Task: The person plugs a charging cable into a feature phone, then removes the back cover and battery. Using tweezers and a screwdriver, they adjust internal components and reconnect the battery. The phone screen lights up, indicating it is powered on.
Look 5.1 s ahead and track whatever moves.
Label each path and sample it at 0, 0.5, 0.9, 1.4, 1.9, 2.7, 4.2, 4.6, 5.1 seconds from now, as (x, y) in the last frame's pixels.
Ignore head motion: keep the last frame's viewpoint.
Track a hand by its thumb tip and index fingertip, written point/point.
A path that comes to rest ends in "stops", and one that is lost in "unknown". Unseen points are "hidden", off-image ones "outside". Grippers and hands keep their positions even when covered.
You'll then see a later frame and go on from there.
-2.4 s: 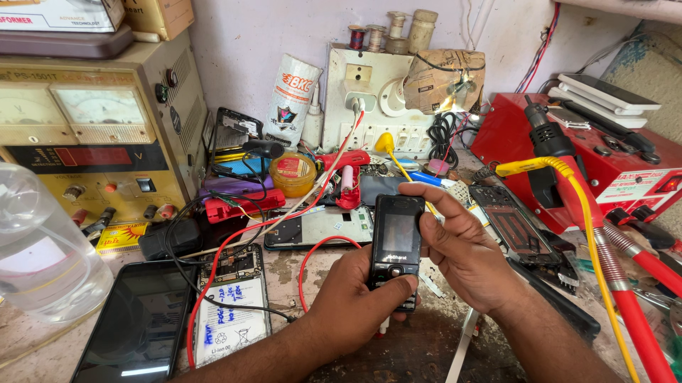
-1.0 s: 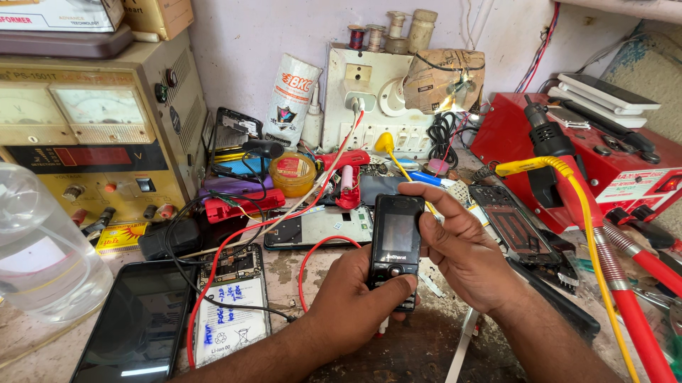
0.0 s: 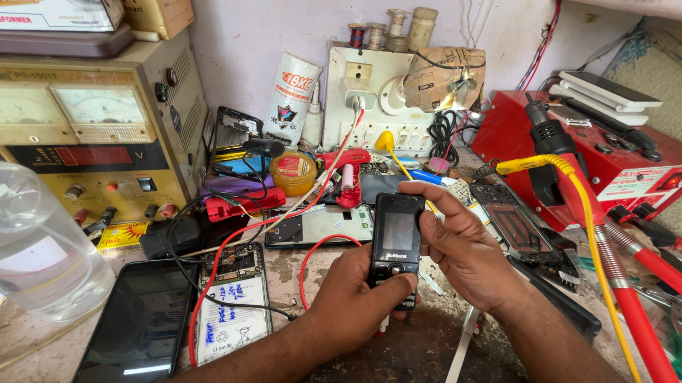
black feature phone: (396, 249) (397, 250) (397, 250) (398, 250) (403, 250) (409, 253) (401, 243) (412, 247) (413, 224)
left hand: (412, 281)/(411, 283) (412, 281)/(409, 285) (414, 281)/(413, 278) (417, 282)/(412, 279) (397, 251)/(419, 263) (426, 300)/(410, 279) (421, 283)/(417, 256) (429, 308)/(422, 264) (422, 287)/(405, 237)
right hand: (423, 219)/(402, 191) (425, 220)/(404, 191) (424, 218)/(402, 191) (425, 216)/(403, 190) (416, 258)/(409, 186) (411, 237)/(412, 198) (397, 253)/(403, 179) (426, 205)/(413, 190) (430, 206)/(433, 166)

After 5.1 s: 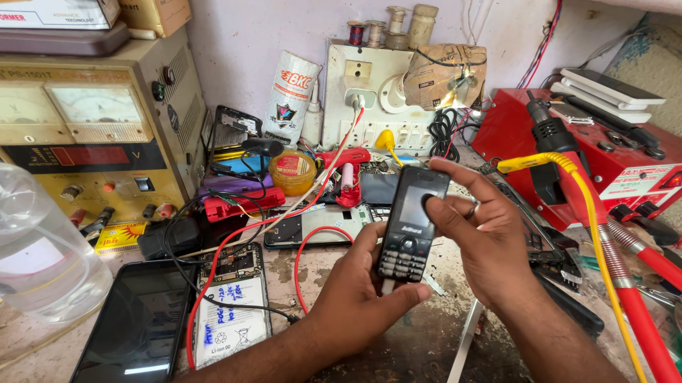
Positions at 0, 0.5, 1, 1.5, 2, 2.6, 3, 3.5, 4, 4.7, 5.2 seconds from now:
black feature phone: (412, 224) (436, 217) (440, 212) (441, 211) (438, 212) (417, 232) (397, 235) (373, 215) (379, 214) (385, 233) (403, 249)
left hand: (422, 288)/(405, 237) (409, 270)/(405, 239) (401, 257)/(401, 251) (401, 253)/(389, 266) (390, 250)/(389, 222) (399, 249)/(403, 220) (401, 250)/(406, 227) (383, 227)/(385, 213) (397, 250)/(345, 172) (395, 283)/(360, 183) (404, 306)/(388, 193)
right hand: (429, 206)/(432, 165) (432, 208)/(431, 195) (439, 198)/(440, 187) (447, 193)/(443, 190) (447, 191)/(441, 189) (431, 206)/(421, 179) (410, 225)/(403, 191) (408, 261)/(401, 222) (415, 269)/(408, 214) (404, 257)/(400, 186) (414, 247)/(405, 196)

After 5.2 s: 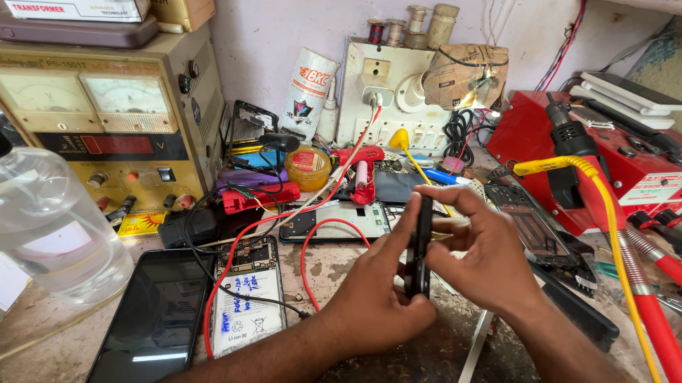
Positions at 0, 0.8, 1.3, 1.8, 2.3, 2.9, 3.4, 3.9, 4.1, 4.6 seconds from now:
black feature phone: (420, 247) (407, 235) (403, 232) (408, 244) (412, 246) (414, 244) (412, 244) (405, 229) (405, 229) (406, 235)
black phone cover with keypad: hidden hidden hidden (461, 225) (462, 246) stops
left hand: (420, 302)/(407, 190) (404, 276)/(374, 188) (405, 274)/(374, 189) (407, 267)/(408, 201) (411, 271)/(404, 199) (408, 275)/(401, 196) (409, 269)/(414, 216) (384, 240)/(401, 205) (385, 240)/(399, 207) (387, 242)/(412, 218)
right hand: (430, 245)/(423, 194) (445, 210)/(441, 180) (414, 256)/(410, 201) (466, 226)/(459, 192) (446, 220)/(443, 191) (420, 249)/(434, 209) (428, 256)/(445, 217) (426, 280)/(428, 260) (427, 282)/(430, 262) (437, 253)/(439, 238)

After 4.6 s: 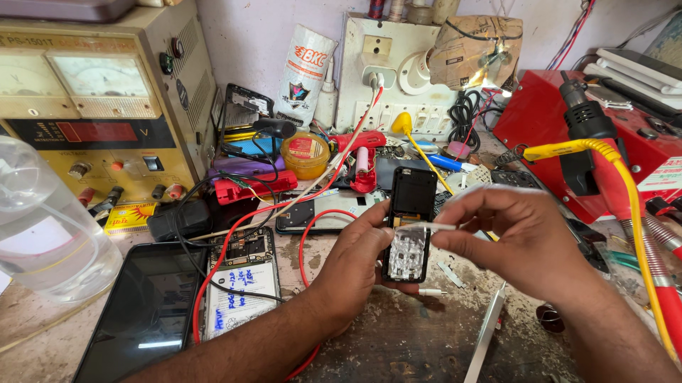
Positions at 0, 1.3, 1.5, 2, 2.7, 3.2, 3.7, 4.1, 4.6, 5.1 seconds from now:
black feature phone: (409, 224) (417, 236) (416, 235) (416, 236) (416, 238) (419, 237) (417, 236) (415, 234) (426, 229) (441, 228)
left hand: (389, 233)/(415, 206) (408, 250)/(417, 206) (416, 266)/(418, 205) (416, 265)/(421, 209) (416, 266)/(421, 211) (421, 269)/(421, 208) (416, 264)/(424, 208) (419, 262)/(419, 201) (423, 265)/(422, 193) (423, 265)/(433, 192)
right hand: (443, 243)/(444, 227) (463, 207)/(455, 188) (461, 208)/(452, 190) (459, 208)/(450, 190) (460, 205)/(452, 183) (462, 203)/(454, 179) (459, 207)/(452, 184) (458, 213)/(450, 192) (454, 218)/(468, 159) (438, 248)/(435, 175)

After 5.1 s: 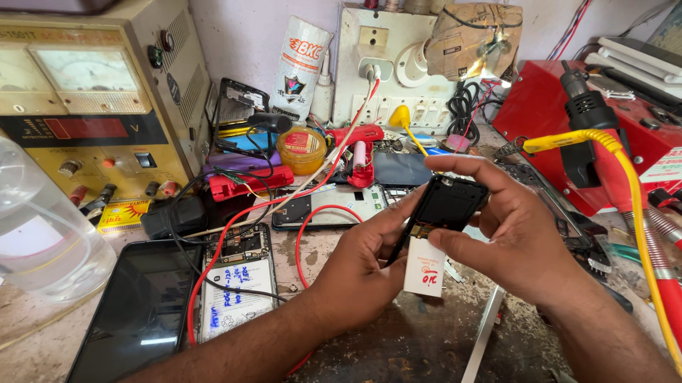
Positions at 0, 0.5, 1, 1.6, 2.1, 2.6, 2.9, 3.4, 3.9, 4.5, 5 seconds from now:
black feature phone: (438, 223) (437, 226) (437, 226) (431, 225) (425, 220) (427, 208) (424, 211) (426, 208) (434, 194) (431, 194) (421, 207)
left hand: (420, 261)/(430, 186) (416, 252)/(432, 185) (420, 255)/(431, 186) (418, 262)/(416, 190) (407, 244)/(405, 184) (430, 246)/(406, 203) (422, 249)/(398, 202) (418, 245)/(397, 202) (419, 238)/(377, 159) (405, 226)/(395, 165) (411, 239)/(398, 191)
right hand: (435, 244)/(432, 169) (432, 240)/(428, 177) (429, 239)/(427, 176) (432, 227)/(435, 165) (441, 202)/(433, 171) (449, 197)/(451, 163) (441, 206)/(446, 164) (441, 208)/(446, 164) (471, 183)/(465, 154) (466, 197)/(470, 165) (455, 205)/(446, 177)

